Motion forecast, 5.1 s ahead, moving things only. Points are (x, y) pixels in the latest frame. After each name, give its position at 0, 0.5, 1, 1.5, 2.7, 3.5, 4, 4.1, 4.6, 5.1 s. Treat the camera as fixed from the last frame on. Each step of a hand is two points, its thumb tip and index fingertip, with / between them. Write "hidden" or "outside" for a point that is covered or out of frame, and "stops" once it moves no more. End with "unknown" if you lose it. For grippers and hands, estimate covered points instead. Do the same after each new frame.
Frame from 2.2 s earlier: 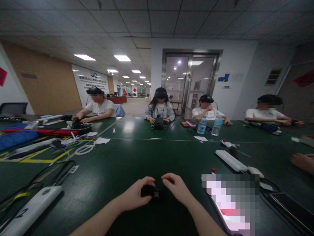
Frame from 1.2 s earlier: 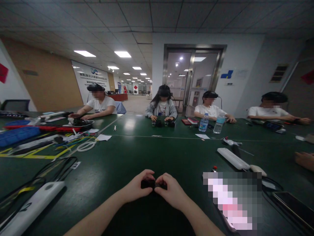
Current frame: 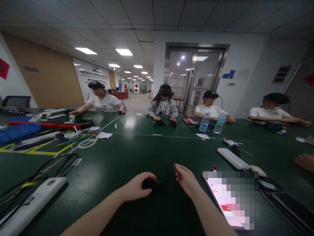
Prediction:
small black device: (152, 184) (152, 184) (153, 184) (152, 183) (152, 183) (153, 180) (103, 159) (99, 159) stops
left hand: (150, 192)/(156, 180) (151, 192)/(156, 180) (150, 192)/(156, 180) (151, 191)/(157, 178) (151, 191)/(154, 180) (147, 187)/(155, 183) (103, 159)/(103, 156) (98, 160)/(98, 157) (95, 160)/(95, 157) (96, 161)/(96, 158)
right hand: (175, 165)/(175, 165) (175, 164)/(176, 165) (175, 164)/(176, 165) (178, 163)/(176, 166) (155, 190)/(152, 186) (157, 187)/(155, 181) (168, 177)/(165, 174) (169, 176)/(166, 174) (171, 174)/(169, 172) (171, 176)/(168, 173)

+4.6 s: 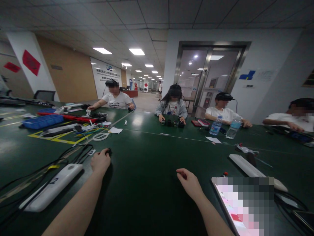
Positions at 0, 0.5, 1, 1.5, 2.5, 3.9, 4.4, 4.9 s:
small black device: (108, 152) (108, 153) (107, 152) (107, 152) (161, 182) stops
left hand: (107, 153)/(107, 150) (107, 153)/(107, 150) (107, 152)/(102, 149) (107, 153)/(103, 150) (159, 189)/(165, 173) (159, 189)/(164, 172) (159, 190)/(164, 173) (158, 188)/(164, 176)
right hand: (178, 175)/(176, 172) (178, 176)/(175, 173) (178, 176)/(175, 173) (178, 176)/(175, 173) (169, 179)/(167, 176) (191, 165)/(192, 167) (192, 165)/(192, 167) (196, 165)/(194, 167)

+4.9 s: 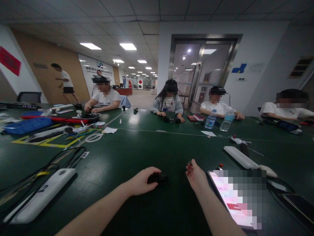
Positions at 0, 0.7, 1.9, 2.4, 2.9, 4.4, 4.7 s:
small black device: (158, 178) (158, 178) (153, 170) (105, 153) stops
left hand: (156, 185)/(162, 173) (156, 185)/(162, 173) (149, 176)/(157, 174) (105, 153)/(105, 151) (103, 154)/(103, 151) stops
right hand: (193, 160)/(191, 162) (182, 158)/(184, 158) (166, 180)/(165, 173) (176, 170)/(174, 169) (176, 172)/(174, 171) stops

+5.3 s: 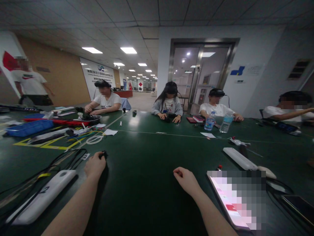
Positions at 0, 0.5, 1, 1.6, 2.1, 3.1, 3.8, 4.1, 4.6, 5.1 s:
small black device: (104, 155) (103, 156) (143, 164) (158, 181) (158, 180) (158, 180) (157, 180) (158, 181) stops
left hand: (103, 156)/(102, 154) (103, 155)/(95, 152) (143, 168)/(144, 156) (156, 188)/(161, 169) (156, 187)/(161, 168) (156, 188)/(161, 169) (157, 188)/(161, 177) (157, 188)/(162, 181) (157, 189)/(163, 183) (156, 188)/(163, 183)
right hand: (176, 174)/(173, 173) (176, 174)/(173, 173) (175, 173)/(172, 172) (162, 190)/(160, 183) (187, 160)/(187, 161) (190, 161)/(190, 162) (163, 186)/(161, 182) (162, 188)/(160, 183) stops

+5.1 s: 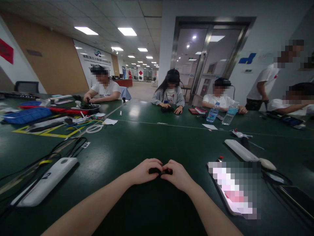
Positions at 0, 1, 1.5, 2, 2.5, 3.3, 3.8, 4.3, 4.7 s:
small black device: (158, 171) (112, 143) (98, 146) (98, 145) (98, 146) (159, 162) (158, 166) stops
left hand: (157, 176)/(163, 172) (111, 145)/(112, 141) (98, 146)/(97, 144) (97, 146)/(97, 143) (99, 146)/(96, 144) (156, 168)/(162, 158) (156, 171)/(161, 155) stops
right hand: (162, 178)/(160, 173) (175, 162)/(173, 161) (177, 161)/(175, 160) (178, 162)/(175, 160) (178, 162)/(175, 160) (177, 162)/(175, 160) (165, 170)/(162, 165) (165, 164)/(164, 162) (192, 150)/(192, 151)

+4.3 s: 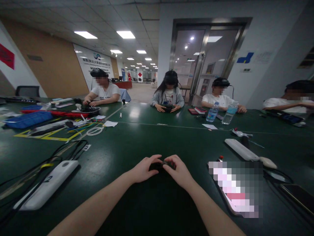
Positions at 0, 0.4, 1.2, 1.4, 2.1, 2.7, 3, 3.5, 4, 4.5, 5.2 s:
small black device: (158, 167) (159, 167) (159, 167) (159, 167) (159, 167) (159, 167) (158, 167) (159, 168) (160, 169) (131, 146) (100, 148)
tiny gray insert piece: hidden (190, 153) (191, 153) (191, 153) (191, 153) (174, 155) hidden hidden hidden hidden hidden
left hand: (157, 172)/(162, 156) (157, 173)/(161, 156) (157, 173)/(162, 156) (157, 172)/(161, 156) (157, 173)/(162, 156) (157, 173)/(162, 156) (157, 173)/(161, 158) (158, 173)/(162, 166) (157, 174)/(166, 171) (128, 149)/(133, 146) (102, 146)/(98, 145)
right hand: (165, 165)/(164, 163) (192, 151)/(192, 151) (191, 151)/(192, 151) (192, 151)/(192, 151) (192, 151)/(192, 152) (173, 159)/(173, 155) (165, 171)/(162, 166) (164, 173)/(160, 169) (163, 175)/(161, 170) (175, 161)/(173, 160) (181, 162)/(179, 160)

